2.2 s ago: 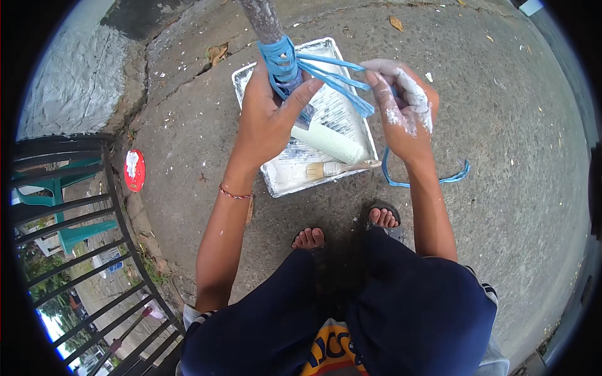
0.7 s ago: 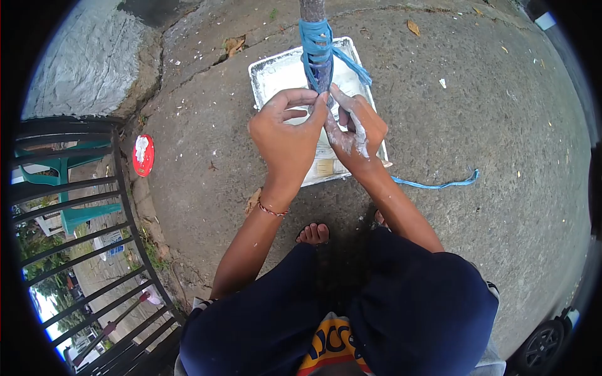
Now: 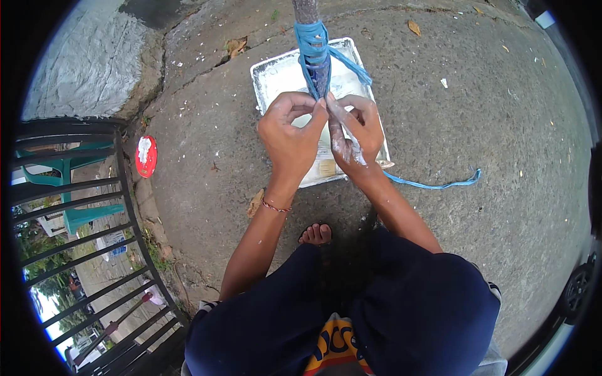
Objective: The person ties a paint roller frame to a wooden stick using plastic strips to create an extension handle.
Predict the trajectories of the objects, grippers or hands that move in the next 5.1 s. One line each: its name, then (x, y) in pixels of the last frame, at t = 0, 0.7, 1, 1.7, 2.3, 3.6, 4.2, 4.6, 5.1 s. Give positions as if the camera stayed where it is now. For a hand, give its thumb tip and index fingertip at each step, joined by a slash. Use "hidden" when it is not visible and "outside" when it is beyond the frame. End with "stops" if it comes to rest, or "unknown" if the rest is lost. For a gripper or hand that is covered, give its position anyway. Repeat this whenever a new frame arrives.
wooden stick: (307, 13) (313, 11) (311, 8) (301, 11) outside (289, 22) outside outside outside
blue plastic strip: (318, 90) (322, 86) (324, 85) (321, 91) (320, 78) (251, 125) (229, 86) (228, 92) (223, 97)
left hand: (321, 104)/(315, 104) (326, 100)/(321, 96) (319, 102)/(320, 92) (321, 108)/(316, 107) (310, 88)/(306, 92) (244, 150)/(241, 163) (176, 101)/(187, 111) (175, 104)/(172, 130) (162, 124)/(144, 154)
right hand: (333, 117)/(330, 95) (327, 116)/(331, 99) (328, 105)/(331, 95) (327, 109)/(327, 105) (335, 100)/(338, 95) (320, 112)/(317, 90) (329, 96)/(328, 75) (336, 93)/(337, 73) (337, 92)/(338, 73)

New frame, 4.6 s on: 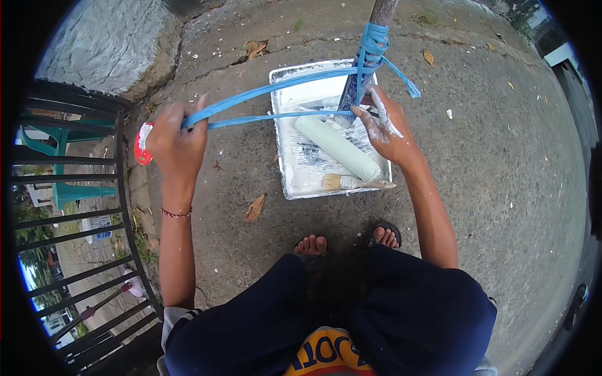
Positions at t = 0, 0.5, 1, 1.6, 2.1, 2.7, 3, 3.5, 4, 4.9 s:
wooden stick: (382, 15) (392, 14) (388, 11) (393, 15) (346, 23) (374, 15) (373, 16) (379, 15) (398, 3) (497, 74)
paint roller: (339, 148) (337, 149) (336, 148) (342, 157) (329, 150) (334, 158) (329, 156) (325, 148) (316, 156) (305, 164)
blue plastic strip: (259, 92) (252, 96) (239, 96) (334, 93) (319, 78) (341, 76) (339, 72) (326, 65) (330, 77) (348, 116)
left hand: (204, 92)/(194, 118) (182, 111)/(157, 138) (148, 150)/(131, 168) (348, 104)/(334, 87) (309, 84)/(300, 78) (325, 57)/(338, 71) (330, 50)/(336, 66) (328, 36)/(315, 59) (344, 16)/(311, 64) (436, 57)/(384, 59)
right hand: (357, 112)/(361, 93) (359, 111)/(363, 93) (357, 112)/(361, 93) (353, 121)/(353, 100) (343, 129)/(341, 108) (335, 123)/(340, 93) (325, 101)/(326, 99) (323, 103)/(331, 105) (317, 126)/(325, 125) (316, 154)/(325, 151)

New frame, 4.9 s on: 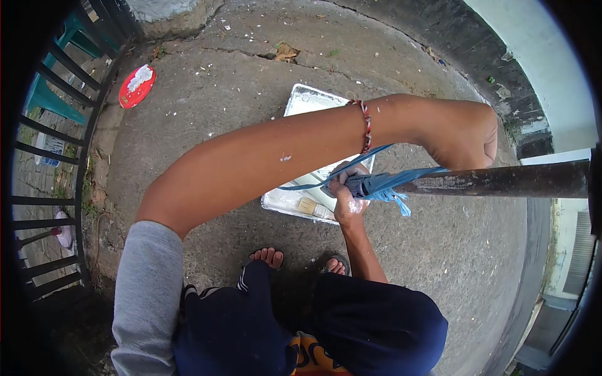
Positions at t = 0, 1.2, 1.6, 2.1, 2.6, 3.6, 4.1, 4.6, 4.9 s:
wooden stick: (489, 181) (497, 213) (492, 225) (487, 188) (504, 215) (457, 258) (469, 255) (451, 271) (452, 278)
paint roller: (318, 187) (322, 197) (321, 194) (324, 194) (321, 197) (288, 159) (302, 157) (305, 153) (309, 153)
blue plastic strip: (404, 176) (405, 194) (395, 199) (396, 182) (408, 197) (399, 228) (401, 205) (395, 217) (409, 236)
left hand: (473, 169)/(450, 158) (504, 214)/(461, 202) (440, 212)/(404, 178) (419, 182)/(381, 183) (401, 195)/(413, 181) (363, 244)/(379, 199) (384, 242)/(382, 209) (364, 241)/(371, 214) (386, 225)/(370, 221)
right hand: (331, 182)/(340, 184) (327, 193)/(336, 187) (324, 200)/(331, 189) (358, 212)/(362, 195) (380, 227)/(380, 180) (374, 246)/(399, 205) (444, 190)/(456, 220) (448, 196)/(449, 237) (467, 263)/(461, 253)

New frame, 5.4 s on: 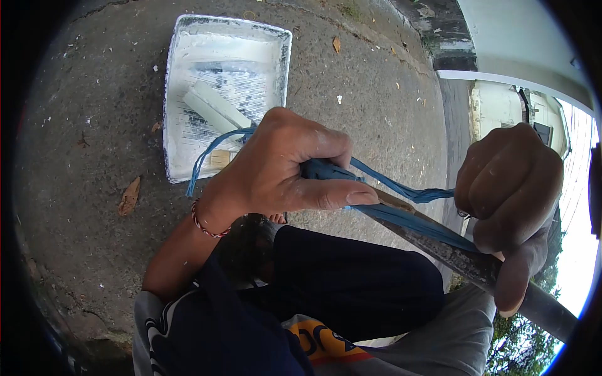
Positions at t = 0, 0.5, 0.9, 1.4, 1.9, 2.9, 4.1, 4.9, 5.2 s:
wooden stick: (461, 258) (453, 237) (466, 246) (458, 233) (449, 177) (480, 96) hidden (495, 142) (488, 158)
paint roller: (218, 109) (211, 106) (199, 104) (193, 110) (200, 120) (203, 128) hidden (181, 135) (179, 136)
blue plastic strip: (414, 224) (411, 213) (410, 186) (364, 160) (323, 144) (367, 145) hidden (336, 125) (373, 90)
left hand: (366, 211)/(330, 183) (361, 194)/(326, 172) (345, 189)/(307, 166) (327, 159)/(315, 158) (341, 176)/(346, 136) (363, 129)/(376, 75) unknown
right hand: (498, 327)/(482, 248) (484, 303)/(483, 259) (455, 220)/(478, 188) (376, 143)/(403, 153) (321, 138)/(315, 133) (362, 201)/(372, 201) unknown

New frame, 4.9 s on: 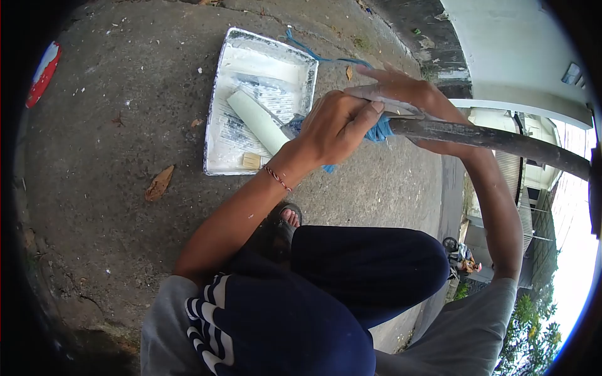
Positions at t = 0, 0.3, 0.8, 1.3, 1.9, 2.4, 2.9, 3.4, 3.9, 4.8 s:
wooden stick: (470, 135) (466, 143) (462, 137) (461, 141) (460, 145) (454, 111) (471, 134) (509, 107) (505, 78) (442, 96)
paint roller: (259, 120) (259, 120) (259, 118) (264, 113) (277, 109) (280, 107) (272, 116) (259, 128) (256, 130) (264, 128)
blue plastic strip: (376, 127) (398, 107) (392, 103) (399, 122) (397, 145) (393, 111) (367, 173) (394, 193) (420, 176) (414, 152)
left hand: (384, 104)/(356, 132) (387, 112)/(350, 140) (396, 137)/(357, 139) (393, 159)/(372, 128) (403, 155)/(376, 135) (409, 131)/(384, 112) (403, 127)/(396, 109) (408, 114)/(392, 101) (412, 102)/(385, 93) (405, 119)/(402, 91)
right hand: (385, 129)/(369, 82) (406, 119)/(398, 95) (372, 76)/(396, 72) (392, 97)/(403, 93) (411, 145)/(420, 146) (420, 124)/(413, 139) (394, 165)/(399, 158) (414, 99)/(412, 87) (395, 57)/(395, 55) (401, 77)/(406, 67)

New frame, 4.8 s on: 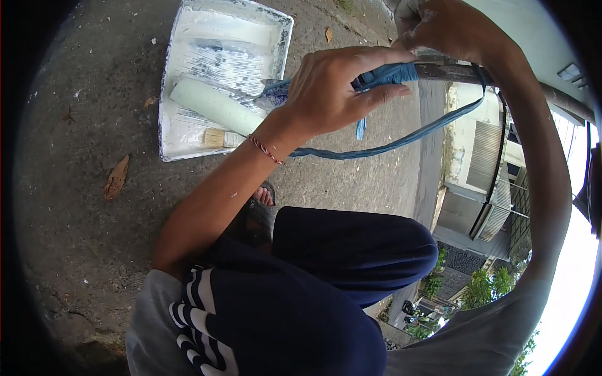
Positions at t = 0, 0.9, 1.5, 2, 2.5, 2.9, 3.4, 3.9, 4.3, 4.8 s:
wooden stick: (456, 72) (498, 72) (493, 67) (503, 63) (498, 86) (514, 85) (551, 96) (561, 102) (469, 72) (490, 75)
paint roller: (217, 106) (207, 107) (208, 107) (209, 110) (212, 111) (207, 113) (204, 117) (211, 117) (207, 114) (208, 111)
blue plastic strip: (414, 136) (438, 93) (416, 97) (416, 81) (417, 94) (383, 203) (400, 164) (411, 178) (446, 157) (412, 114)
left hand: (405, 94)/(403, 59) (405, 85)/(400, 49) (406, 85)/(398, 50) (403, 86)/(397, 45) (404, 99)/(401, 55) (408, 98)/(403, 53) (414, 94)/(394, 57) (419, 98)/(388, 68) (418, 95)/(393, 64) (414, 91)/(405, 59)
right hand: (405, 41)/(410, 29) (434, 92)/(446, 58) (429, 132)/(426, 128) (414, 98)/(407, 82) (424, 119)/(422, 114) (452, 108)/(449, 103) (409, 20)/(419, 12) (410, 52)/(417, 35) (407, 52)/(415, 28) (416, 56)/(430, 38)

